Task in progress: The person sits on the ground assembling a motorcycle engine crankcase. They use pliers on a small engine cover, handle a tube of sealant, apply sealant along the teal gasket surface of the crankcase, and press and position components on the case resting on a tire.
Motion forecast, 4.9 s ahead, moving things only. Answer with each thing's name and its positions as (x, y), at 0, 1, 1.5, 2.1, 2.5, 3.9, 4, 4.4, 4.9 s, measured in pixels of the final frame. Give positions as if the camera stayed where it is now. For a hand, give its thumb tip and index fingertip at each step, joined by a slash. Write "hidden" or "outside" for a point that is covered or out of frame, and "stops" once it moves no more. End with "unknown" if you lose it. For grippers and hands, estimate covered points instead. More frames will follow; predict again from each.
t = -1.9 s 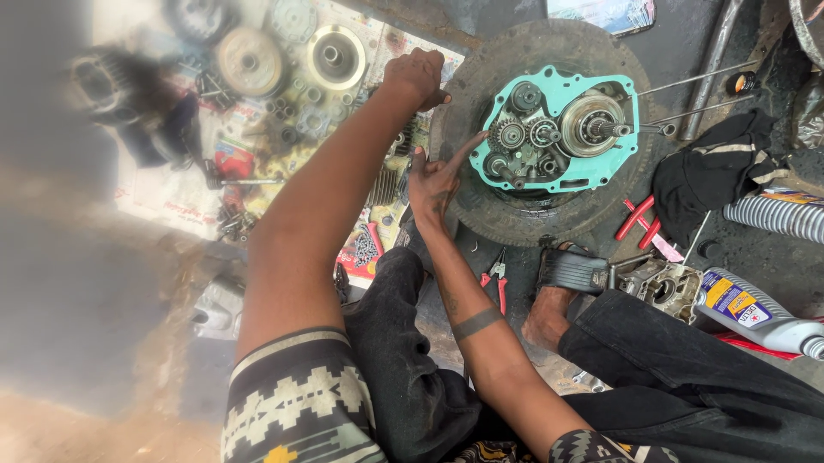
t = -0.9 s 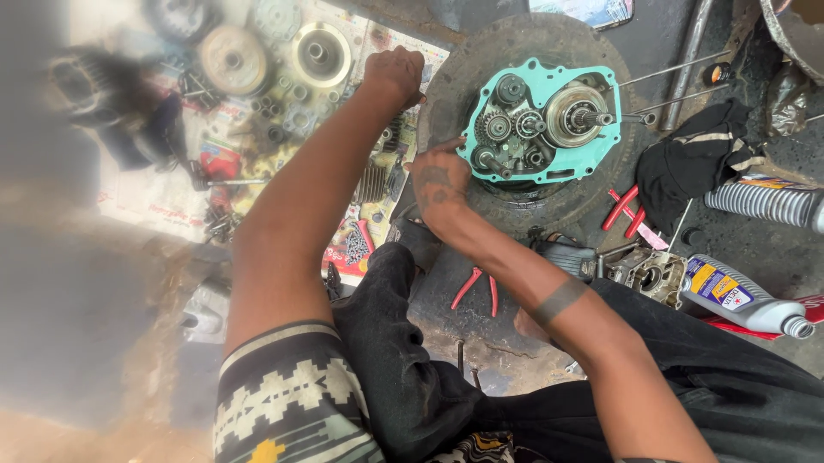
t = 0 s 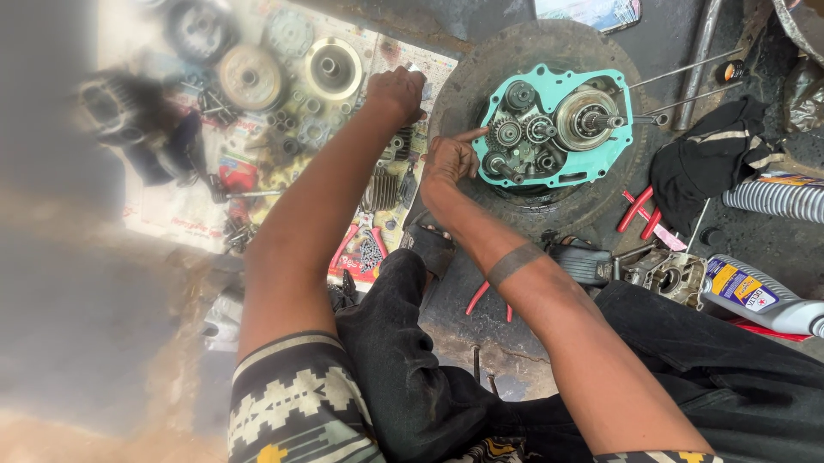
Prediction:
small silver sealant tube: hidden hidden (452, 61) (553, 60) (566, 61) (481, 50) (489, 40) (495, 43) (492, 33)
left hand: (427, 115)/(414, 88) (419, 120)/(405, 91) (452, 62)/(445, 66) (565, 66)/(538, 79) (576, 64)/(555, 66) (494, 73)/(477, 44) (499, 64)/(482, 40) (501, 75)/(483, 30) (497, 69)/(483, 17)
right hand: (476, 145)/(486, 126) (433, 168)/(496, 128) (464, 271)/(447, 235) (584, 113)/(599, 38) (577, 122)/(573, 74) (596, 82)/(557, 73) (599, 107)/(563, 75) (593, 145)/(553, 86) (614, 145)/(570, 74)

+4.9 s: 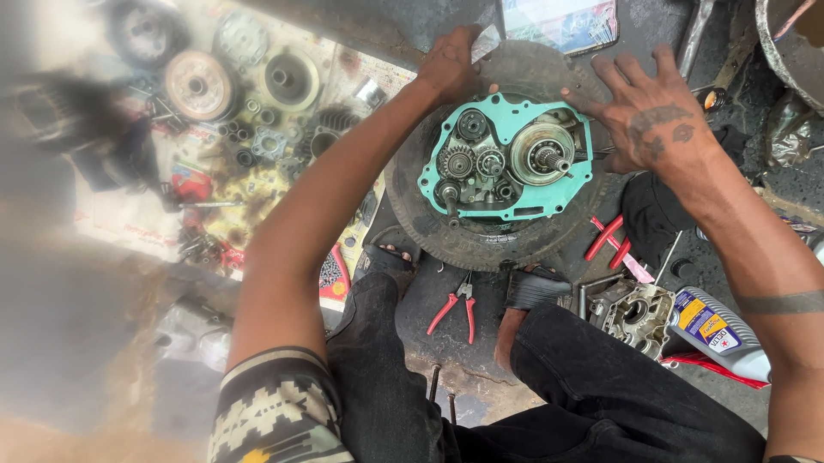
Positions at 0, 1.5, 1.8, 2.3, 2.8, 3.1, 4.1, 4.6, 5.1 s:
small silver sealant tube: (484, 44) (486, 52) (484, 52) (471, 72) (426, 84) (425, 74) outside (409, 155) (406, 132)
engine crankcase with teal gasket: (505, 159) (505, 159) (505, 159) (505, 159) (505, 159) (522, 161) (557, 108) (538, 132) (547, 125)
worn black tire: (501, 157) (501, 157) (501, 157) (501, 157) (514, 172) (521, 157) (548, 109) (540, 121) (546, 117)
left hand: (488, 83)/(475, 25) (503, 85)/(479, 42) (505, 83)/(481, 42) (488, 91)/(473, 65) (447, 90)/(427, 70) (452, 96)/(431, 79) (501, 41)/outside (452, 151)/(422, 157) (451, 130)/(421, 142)
right hand: (606, 178)/(563, 98) (498, 175)/(531, 111) (482, 209)/(545, 102) (692, 162)/(708, 154) (661, 207)/(669, 235) (578, 213)/(633, 237) (562, 179)/(637, 200) (598, 133)/(697, 72) (640, 213)/(686, 209)

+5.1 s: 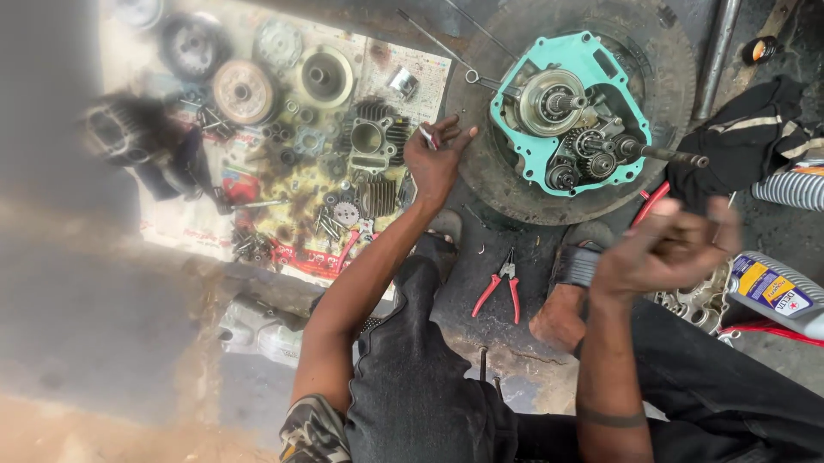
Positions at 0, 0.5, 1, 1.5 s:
small silver sealant tube: (427, 136) (438, 114) (442, 114) (444, 117)
left hand: (472, 131)/(443, 145) (481, 114)/(451, 124) (476, 121)/(463, 108) (476, 123)/(463, 110)
right hand: (674, 200)/(722, 193) (473, 185)/(524, 134) (488, 194)/(534, 146) (474, 191)/(508, 136)

